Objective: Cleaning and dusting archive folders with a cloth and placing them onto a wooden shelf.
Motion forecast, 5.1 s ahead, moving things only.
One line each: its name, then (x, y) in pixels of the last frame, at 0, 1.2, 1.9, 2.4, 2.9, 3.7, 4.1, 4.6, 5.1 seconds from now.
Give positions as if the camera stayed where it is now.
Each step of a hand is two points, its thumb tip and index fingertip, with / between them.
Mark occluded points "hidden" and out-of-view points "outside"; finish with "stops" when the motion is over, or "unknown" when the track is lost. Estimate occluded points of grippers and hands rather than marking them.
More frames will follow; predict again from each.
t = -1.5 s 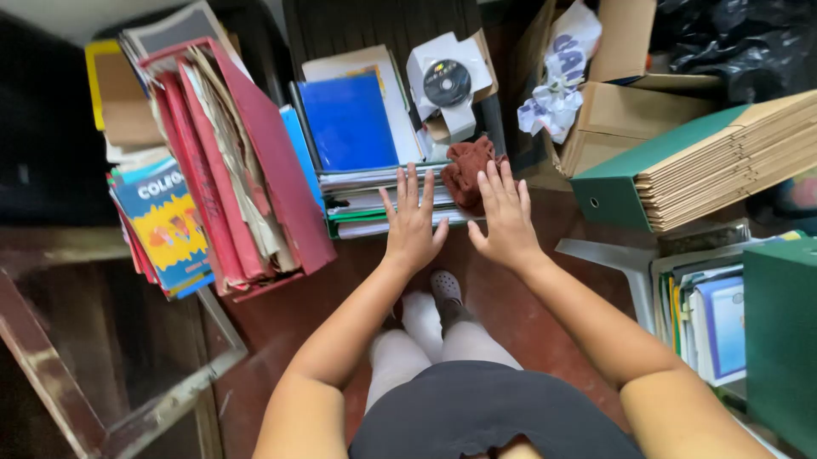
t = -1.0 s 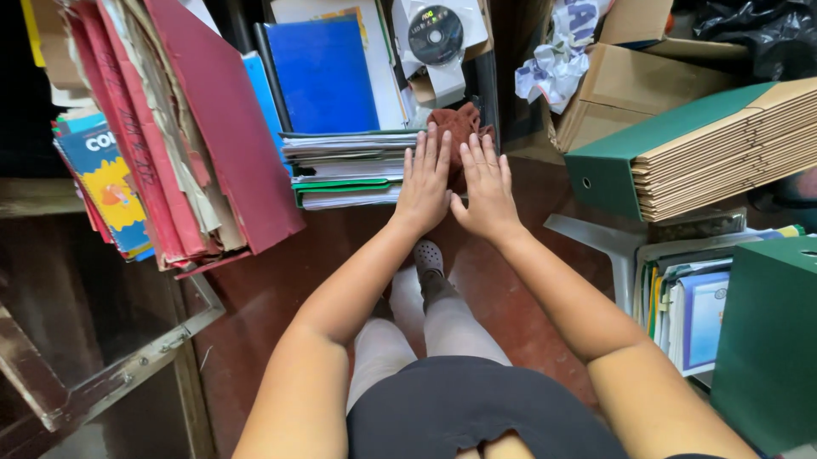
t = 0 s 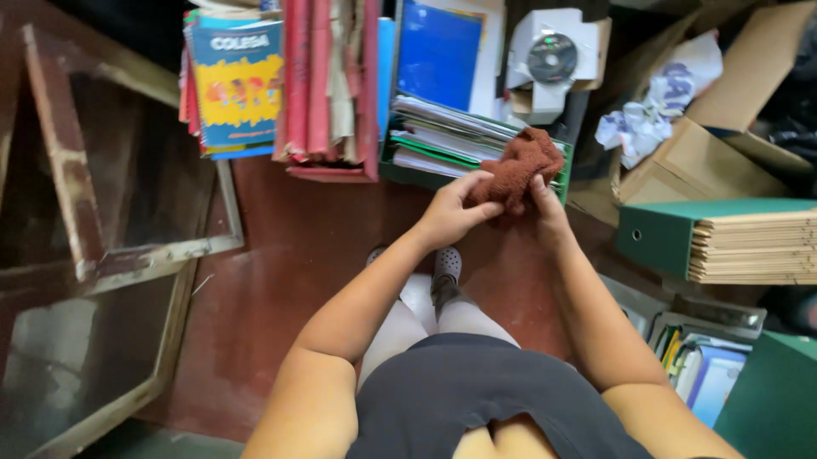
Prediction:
brown cloth: (521, 168) (372, 157) (511, 212) (668, 298) (655, 299) (631, 247) (620, 234) (625, 247) (684, 272)
green file holder with brown envelopes: (728, 240) (728, 240) (728, 240) (728, 240) (728, 240) (623, 190) (619, 182) (634, 193) (689, 200)
left hand: (504, 209)/(499, 175) (323, 180)/(313, 146) (419, 193)/(406, 153) (583, 245)/(595, 209) (610, 244)/(621, 224) (585, 172)/(584, 161) (586, 167)/(588, 149) (599, 176)/(597, 173) (644, 179)/(635, 178)
right hand: (525, 176)/(505, 162) (387, 159)/(398, 150) (506, 215)/(531, 208) (654, 290)/(679, 294) (647, 289)/(651, 290) (623, 230)/(632, 229) (612, 224)/(621, 221) (633, 227)/(632, 224) (691, 248)/(692, 237)

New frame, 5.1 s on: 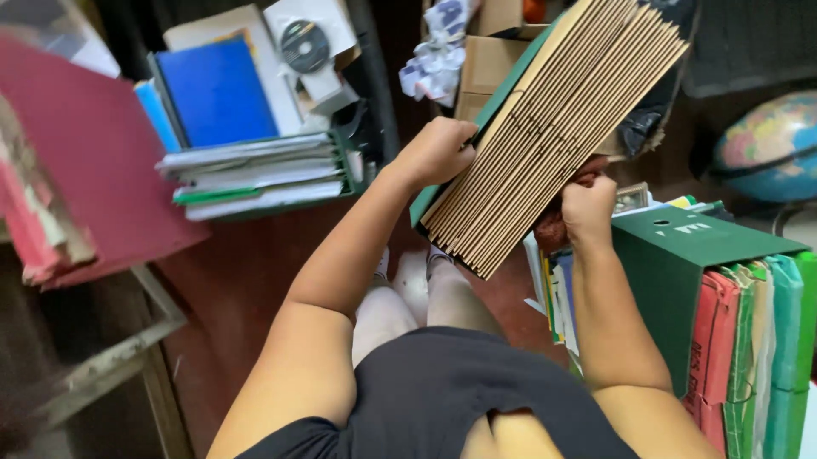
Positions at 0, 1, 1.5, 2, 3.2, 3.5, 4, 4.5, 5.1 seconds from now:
brown cloth: (557, 219) (406, 162) (372, 205) (411, 88) (352, 107) (408, 118) (372, 96) (320, 217) (314, 191)
green file holder with brown envelopes: (543, 134) (357, 129) (316, 135) (303, 148) (287, 129) (282, 130) (281, 140) (293, 132) (284, 127)
left hand: (469, 148)/(462, 150) (289, 149)/(274, 131) (337, 255)/(339, 189) (303, 279)/(276, 214) (292, 264)/(262, 202) (293, 263)/(260, 200) (275, 232)/(268, 195) (285, 221)/(280, 188) (287, 237)/(281, 200)
right hand: (562, 184)/(559, 172) (395, 140)/(405, 129) (357, 226)/(374, 182) (394, 87)/(411, 74) (333, 130)/(350, 79) (402, 104)/(405, 116) (355, 100)/(369, 80) (298, 247)/(321, 203) (300, 231)/(325, 183)

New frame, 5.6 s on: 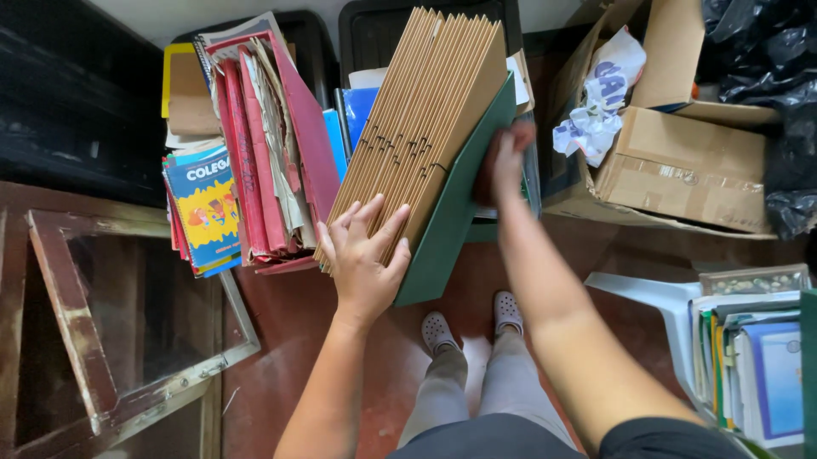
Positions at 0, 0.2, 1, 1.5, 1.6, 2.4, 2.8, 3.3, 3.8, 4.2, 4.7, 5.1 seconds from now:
brown cloth: (500, 156) (476, 208) (520, 133) (557, 201) (555, 205) (541, 158) (530, 166) (512, 178) (495, 113) (515, 122) (525, 141) (509, 188)
green file holder with brown envelopes: (419, 156) (421, 155) (414, 182) (432, 196) (419, 195) (384, 206) (411, 192) (410, 194) (386, 205) (405, 204) (409, 197) (398, 219)
left hand: (404, 241)/(409, 212) (412, 249)/(363, 190) (384, 265)/(377, 204) (376, 261)/(388, 196) (365, 265)/(374, 186) (560, 133)/(556, 77) (537, 116)/(554, 75) (514, 109)/(531, 67) (493, 247)/(446, 146) (453, 229)/(391, 190) (407, 242)/(382, 252) (451, 226)/(379, 246)
right hand: (510, 133)/(508, 142) (470, 211)/(480, 199) (534, 103)/(520, 101) (582, 167)/(571, 155) (583, 187)/(586, 177) (540, 142)/(546, 133) (496, 145)/(494, 122) (479, 121)/(466, 117) (513, 102)/(489, 102) (521, 111)/(522, 126) (485, 140)/(465, 133) (500, 226)/(479, 190)

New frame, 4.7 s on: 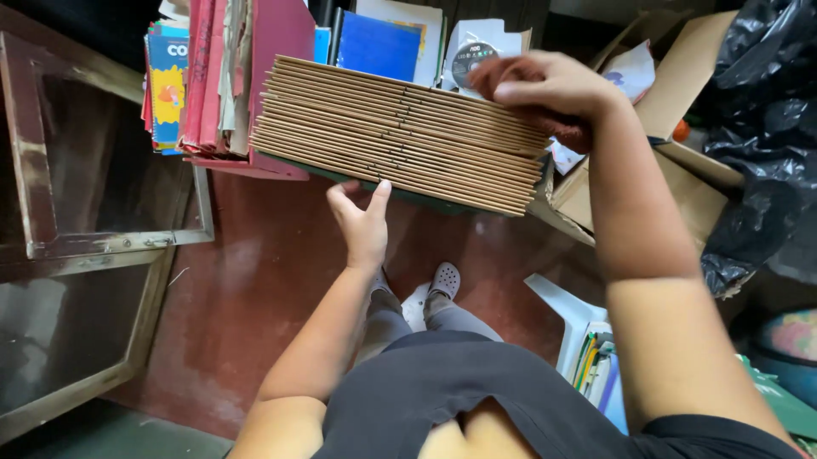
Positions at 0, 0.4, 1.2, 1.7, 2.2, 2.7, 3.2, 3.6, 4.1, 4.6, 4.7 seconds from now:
brown cloth: (536, 112) (504, 159) (368, 218) (274, 208) (326, 139) (333, 73) (335, 85) (377, 35) (358, 103) (316, 215) (332, 185)
green file holder with brown envelopes: (398, 138) (379, 158) (350, 134) (324, 131) (310, 128) (284, 127) (282, 133) (297, 138) (293, 153) (306, 137) (309, 143)
left hand: (382, 186)/(355, 189) (431, 179)/(353, 182) (352, 156)/(297, 91) (293, 131)/(260, 95) (305, 96)/(319, 66) (348, 119)/(318, 53) (323, 107)/(282, 44) (299, 94)/(284, 46) (296, 93)/(319, 66) (351, 124)/(349, 120) (345, 119)/(343, 111)
right hand: (495, 97)/(477, 85) (482, 196)/(474, 154) (336, 225)/(370, 173) (259, 211)/(274, 175) (323, 94)/(356, 59) (292, 147)/(291, 109) (289, 128)/(289, 85) (366, 48)/(391, 11) (325, 131)/(351, 91) (290, 250)/(304, 215) (304, 202)/(316, 160)

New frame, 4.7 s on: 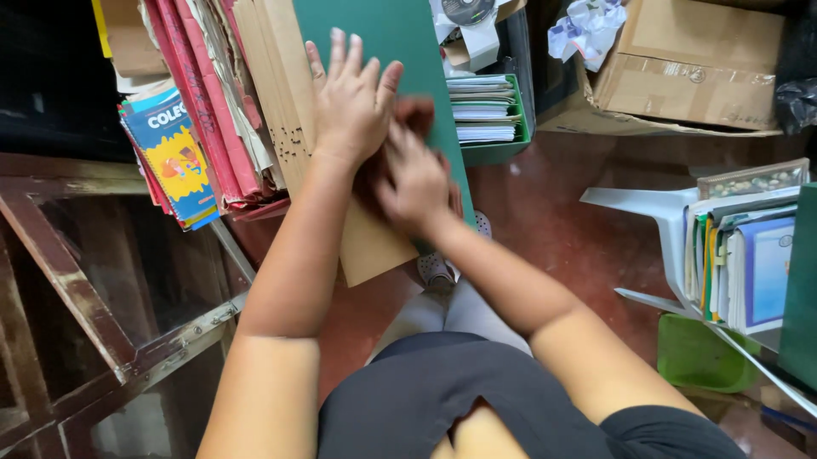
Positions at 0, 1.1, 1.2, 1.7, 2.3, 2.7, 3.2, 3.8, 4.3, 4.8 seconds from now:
brown cloth: (402, 147) (428, 80) (406, 105) (432, 47) (441, 91) (455, 181) (516, 196) (658, 100) (609, 131) (556, 94)
green file holder with brown envelopes: (364, 115) (378, 108) (376, 106) (375, 109) (366, 158) (372, 183) (438, 130) (459, 140) (473, 172) (482, 204)
left hand: (401, 70)/(382, 72) (346, 57)/(334, 25) (347, 56)/(333, 23) (353, 58)/(339, 25) (360, 84)/(309, 41) (365, 84)/(343, 82) (512, 145)/(488, 129) (505, 151)/(489, 149) (599, 124)/(590, 45) (517, 155)/(534, 34)
right hand: (379, 176)/(381, 126) (418, 105)/(436, 58) (396, 153)/(396, 91) (428, 60)/(449, 24) (434, 76)/(437, 66) (454, 132)/(428, 133) (563, 144)/(544, 109) (674, 88)/(680, 64) (600, 118)/(591, 99) (553, 143)/(529, 99)

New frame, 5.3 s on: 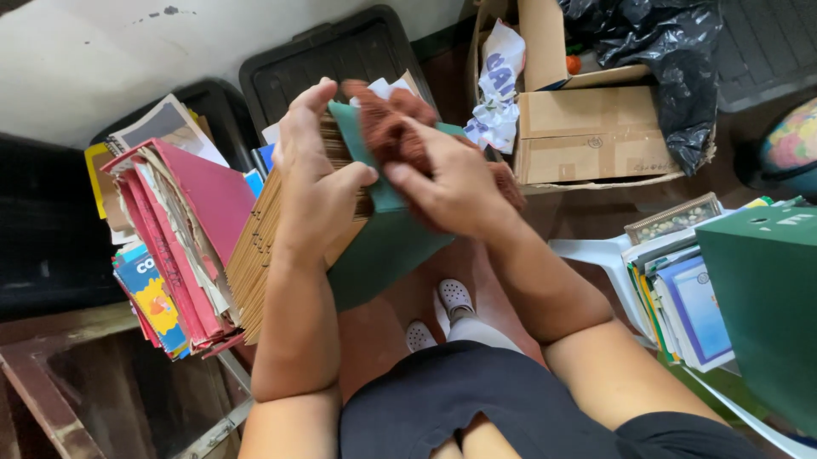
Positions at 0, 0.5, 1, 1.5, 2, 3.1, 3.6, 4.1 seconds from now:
brown cloth: (398, 130) (435, 114) (449, 127) (377, 99) (398, 65) (481, 96) (484, 172) (366, 205)
green file holder with brown envelopes: (357, 210) (353, 209) (348, 209) (343, 216) (346, 192) (370, 186) (362, 171) (298, 182)
left hand: (366, 175)/(333, 87) (367, 175)/(337, 93) (362, 172)/(337, 90) (368, 163)/(355, 101) (409, 222)/(418, 206) (395, 194)/(388, 224) (340, 150)/(331, 185) (252, 191)/(231, 166)
right hand: (391, 165)/(387, 126) (419, 122)/(434, 139) (439, 116)/(446, 125) (358, 114)/(360, 90) (392, 78)/(383, 75) (490, 108)/(456, 88) (470, 140)/(444, 130) (356, 223)/(362, 190)

